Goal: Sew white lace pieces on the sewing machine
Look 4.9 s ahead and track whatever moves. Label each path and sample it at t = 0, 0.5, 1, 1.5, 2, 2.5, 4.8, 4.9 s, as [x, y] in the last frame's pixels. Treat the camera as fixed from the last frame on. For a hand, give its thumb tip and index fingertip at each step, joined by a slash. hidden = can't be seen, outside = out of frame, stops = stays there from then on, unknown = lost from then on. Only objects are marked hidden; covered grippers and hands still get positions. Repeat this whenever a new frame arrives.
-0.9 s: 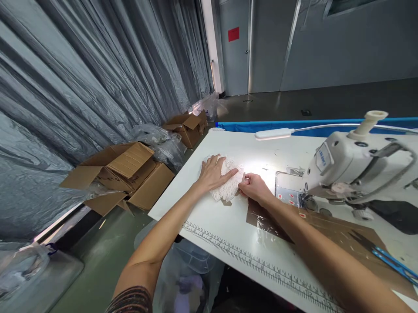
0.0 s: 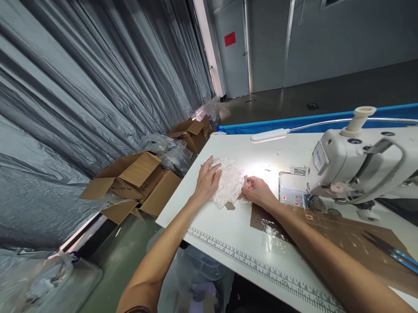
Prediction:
stack of white lace pieces: [228, 183] [222, 180] [210, 177] [210, 177] [210, 177] [210, 177] [232, 177] [232, 179]
beige fabric piece: [230, 206] [230, 206] [230, 206] [230, 206] [230, 206] [230, 206] [261, 192] [261, 193]
white lace piece: hidden hidden [201, 200] [209, 201] [222, 227] [219, 185] hidden hidden
left hand: [219, 172]/[221, 168] [207, 172]/[209, 169] [209, 190]/[212, 190] [210, 195]/[211, 197] [225, 211]/[224, 211] [212, 177]/[212, 170] [234, 176]/[222, 159] [237, 176]/[221, 158]
right hand: [244, 191]/[241, 187] [235, 179]/[232, 163] [234, 177]/[232, 168] [246, 181]/[246, 184] [226, 207]/[223, 219] [226, 170]/[227, 167] [268, 202]/[272, 207] [268, 204]/[268, 204]

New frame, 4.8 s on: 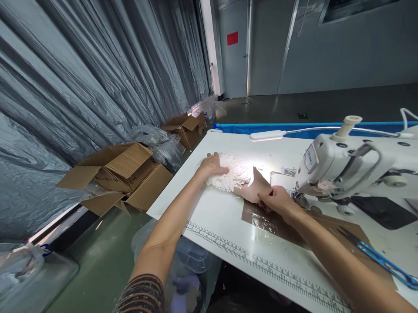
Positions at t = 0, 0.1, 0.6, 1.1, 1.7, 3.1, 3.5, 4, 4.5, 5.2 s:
stack of white lace pieces: [227, 173] [227, 175] [225, 174] [223, 169] [220, 168] [220, 168] [222, 170] [217, 169] stops
beige fabric piece: [255, 188] [255, 189] [246, 192] [245, 190] [245, 191] [240, 190] stops
left hand: [229, 172]/[217, 156] [231, 173]/[217, 155] [223, 169]/[217, 158] [221, 180]/[224, 179] [202, 154]/[202, 154] [221, 185]/[222, 170] [204, 162]/[208, 155] [195, 152]/[202, 145] [218, 188]/[221, 179] [190, 148]/[191, 148]
right hand: [259, 198]/[262, 203] [259, 200]/[258, 200] [253, 183]/[250, 175] [254, 181]/[250, 175] [255, 184]/[250, 180] [248, 182]/[243, 177] [248, 180]/[243, 178] [248, 181]/[243, 180] [246, 182]/[242, 182] [250, 185]/[245, 183]

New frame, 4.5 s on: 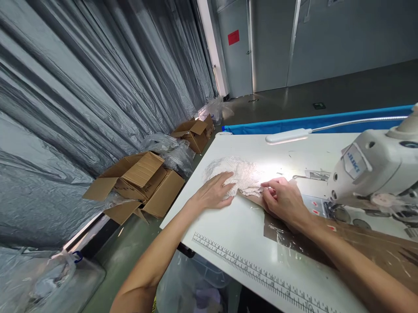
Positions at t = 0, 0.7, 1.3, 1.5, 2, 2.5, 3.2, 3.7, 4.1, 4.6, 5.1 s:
stack of white lace pieces: [234, 176] [231, 175] [233, 177] [231, 176] [229, 180] [218, 197] [213, 205] [227, 182] stops
beige fabric piece: [259, 199] [261, 198] [261, 200] [264, 200] [280, 182] [280, 182] [260, 180] [302, 169] [296, 214] outside [294, 231]
left hand: [232, 198]/[236, 187] [199, 155]/[200, 154] [216, 181]/[219, 177] [205, 161]/[209, 160] [222, 171]/[216, 162] [213, 190]/[202, 172] [246, 199]/[251, 196] [246, 191]/[247, 193] [252, 177]/[250, 181] [282, 162]/[295, 167] [315, 262]/[318, 241]
right hand: [265, 190]/[260, 189] [270, 193]/[263, 190] [269, 193]/[263, 192] [274, 184]/[269, 182] [249, 176]/[248, 171] [240, 180]/[238, 160] [262, 194]/[259, 202] [279, 192]/[273, 184] [315, 277]/[295, 255] [376, 283]/[379, 308] [310, 209]/[296, 197]

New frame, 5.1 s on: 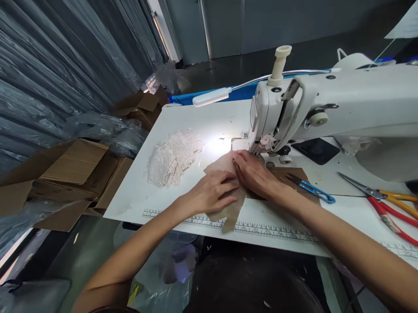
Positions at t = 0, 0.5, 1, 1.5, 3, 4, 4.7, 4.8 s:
beige fabric piece: [227, 184] [225, 157] [219, 157] [221, 163] [229, 165] [225, 168] [225, 163] [227, 159]
left hand: [237, 201]/[241, 186] [235, 159]/[232, 155] [245, 162]/[246, 162] [243, 158]/[244, 161] unknown
right hand: [236, 164]/[229, 157] [257, 191]/[238, 183] [252, 191]/[236, 187] [252, 192]/[236, 186] [252, 190]/[241, 188] [253, 193]/[241, 188] stops

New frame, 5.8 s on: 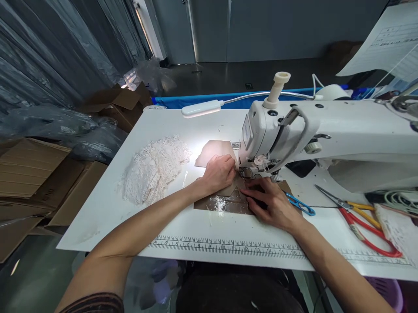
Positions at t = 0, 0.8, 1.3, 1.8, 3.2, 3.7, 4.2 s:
beige fabric piece: [217, 163] [221, 153] [226, 147] stops
left hand: [231, 168]/[230, 174] [235, 176]/[232, 173] [234, 171]/[235, 156] [234, 172]/[233, 169] [235, 180]/[240, 168] [163, 190]/[127, 165] [168, 186]/[135, 163]
right hand: [249, 201]/[240, 193] [248, 198]/[240, 184] [253, 199]/[242, 188] [257, 197]/[246, 190] unknown

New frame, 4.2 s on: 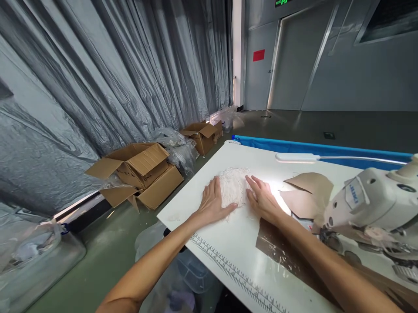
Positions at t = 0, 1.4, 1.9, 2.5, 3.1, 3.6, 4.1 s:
stack of white lace pieces: [233, 187] [247, 187] stops
white lace piece: hidden hidden [245, 184] [308, 258] [314, 263] [322, 271] outside
left hand: [237, 207]/[218, 178] [238, 178]/[239, 177] [242, 181]/[243, 177] [320, 240]/[319, 235] [342, 264]/[329, 257] [319, 236]/[297, 236] [332, 291]/[338, 297]

